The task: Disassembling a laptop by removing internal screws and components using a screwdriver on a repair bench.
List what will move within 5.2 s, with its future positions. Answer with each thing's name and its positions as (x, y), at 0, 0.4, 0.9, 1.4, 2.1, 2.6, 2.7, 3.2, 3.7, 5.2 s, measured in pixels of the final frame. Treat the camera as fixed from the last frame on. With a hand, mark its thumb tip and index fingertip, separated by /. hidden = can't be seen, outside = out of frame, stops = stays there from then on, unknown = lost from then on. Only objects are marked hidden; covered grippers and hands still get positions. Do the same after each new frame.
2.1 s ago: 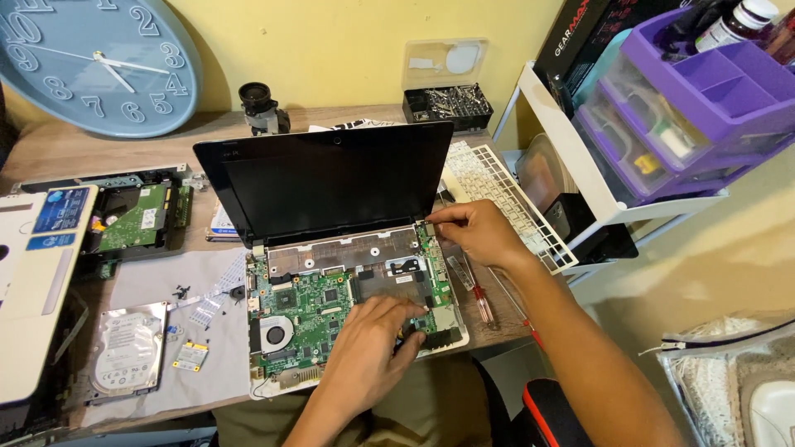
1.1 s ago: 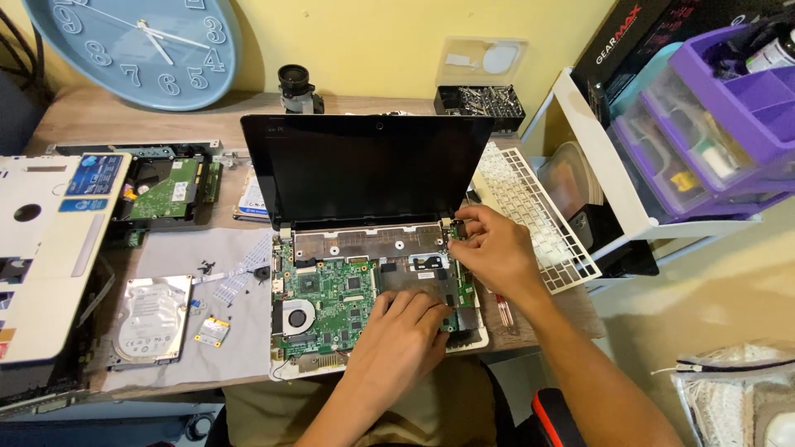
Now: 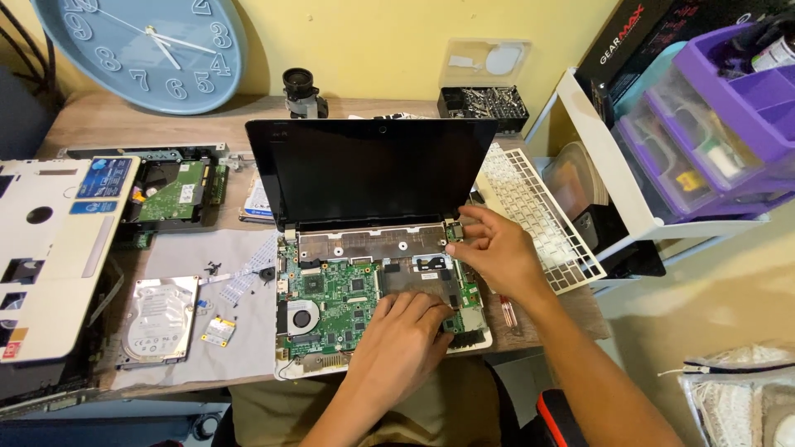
narrow green circuit board: (468, 292) (468, 292) (495, 273) (486, 276) (495, 274) (512, 279) (515, 275) (525, 268) (510, 273) (488, 267)
left hand: (449, 335)/(447, 309) (451, 334)/(451, 307) (447, 319)/(444, 285) (438, 240)/(446, 227) (441, 231)/(459, 216) (451, 237)/(456, 219) (454, 237)/(455, 219) (453, 239)/(456, 224) (455, 237)/(456, 228) (445, 239)/(447, 230)
right hand: (449, 249)/(462, 209) (484, 343)/(455, 302) (469, 331)/(461, 305) (466, 339)/(453, 314) (478, 333)/(478, 297) (498, 327)/(503, 292) (512, 320)/(514, 286) (530, 311)/(526, 278) (499, 320)/(494, 286) (479, 322)/(452, 302)

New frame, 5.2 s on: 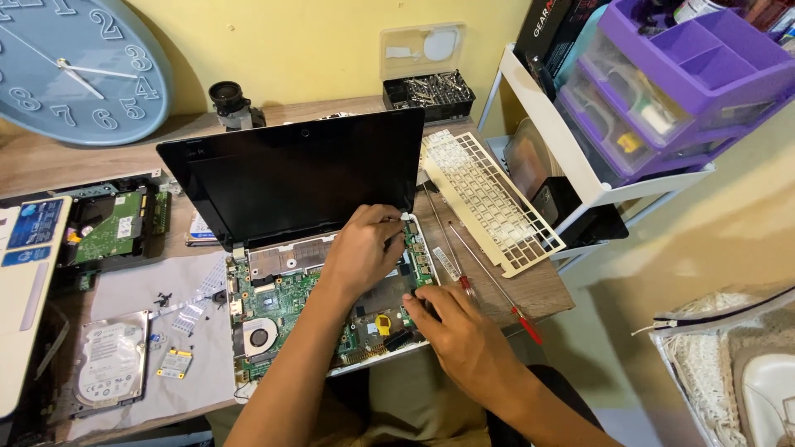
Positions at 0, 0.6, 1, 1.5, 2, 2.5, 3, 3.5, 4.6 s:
narrow green circuit board: (421, 263) (420, 262) (425, 263) (442, 268) (434, 259) (423, 261) stops
left hand: (400, 236)/(402, 226) (396, 237)/(402, 224) (394, 229)/(403, 222) (403, 232)/(408, 233) (398, 223)/(402, 217) (396, 226)/(401, 218) (394, 228)/(402, 223) (398, 230)/(404, 226) (412, 255)/(407, 223)
right hand: (440, 315)/(409, 300) (442, 317)/(407, 303) (445, 318)/(429, 299) (478, 309)/(446, 304) (451, 307)/(429, 298) (439, 314)/(412, 305) (426, 314)/(408, 305) (429, 326)/(409, 303) (440, 327)/(417, 302)

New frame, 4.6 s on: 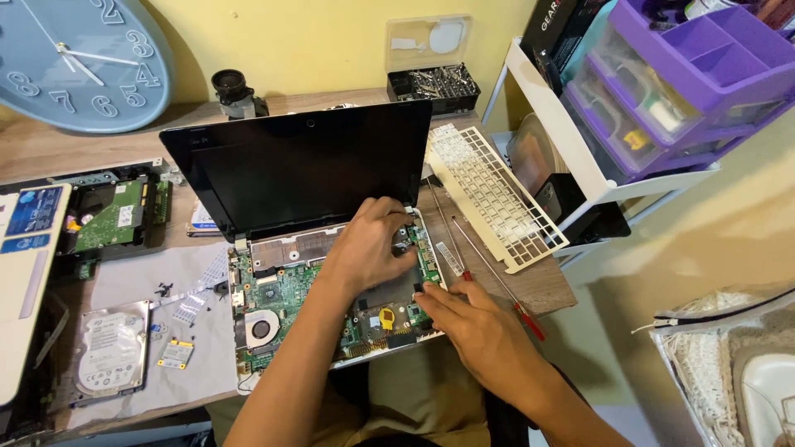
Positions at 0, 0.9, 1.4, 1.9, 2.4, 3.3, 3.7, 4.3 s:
narrow green circuit board: (426, 261) (426, 262) (427, 264) (429, 278) (427, 270) (430, 278) stops
left hand: (415, 250)/(410, 218) (423, 255)/(410, 217) (422, 260)/(410, 219) (422, 260)/(410, 217) (422, 263)/(405, 212) (419, 263)/(399, 221) (420, 264)/(397, 224) (419, 272)/(398, 225)
right hand: (442, 322)/(420, 297) (437, 319)/(418, 294) (442, 317)/(420, 301) (472, 297)/(458, 273) (448, 315)/(434, 297) (422, 222)/(415, 212) (424, 225)/(412, 222) (423, 226)/(414, 226)

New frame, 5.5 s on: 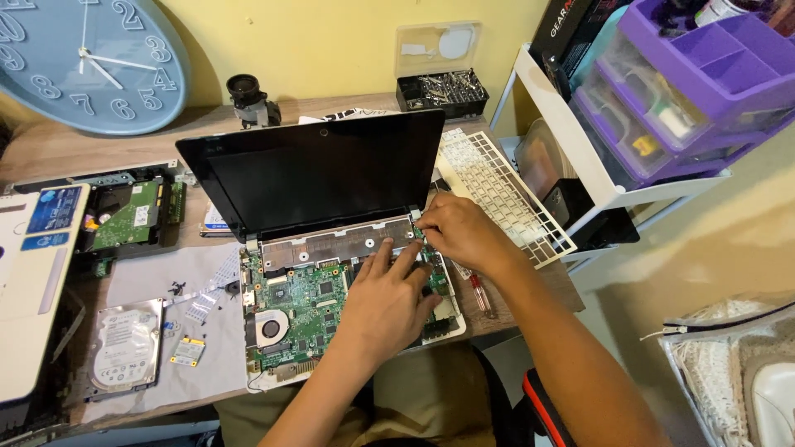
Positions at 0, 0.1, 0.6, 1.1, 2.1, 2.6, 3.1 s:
left hand: (436, 299)/(427, 273) (440, 307)/(429, 270) (442, 308)/(428, 263) (452, 306)/(428, 257) stops
right hand: (428, 231)/(420, 230) (427, 231)/(418, 229) (427, 232)/(422, 232) (424, 230)/(419, 230) (476, 225)/(469, 220) (461, 219)/(463, 222) (466, 215)/(462, 212)

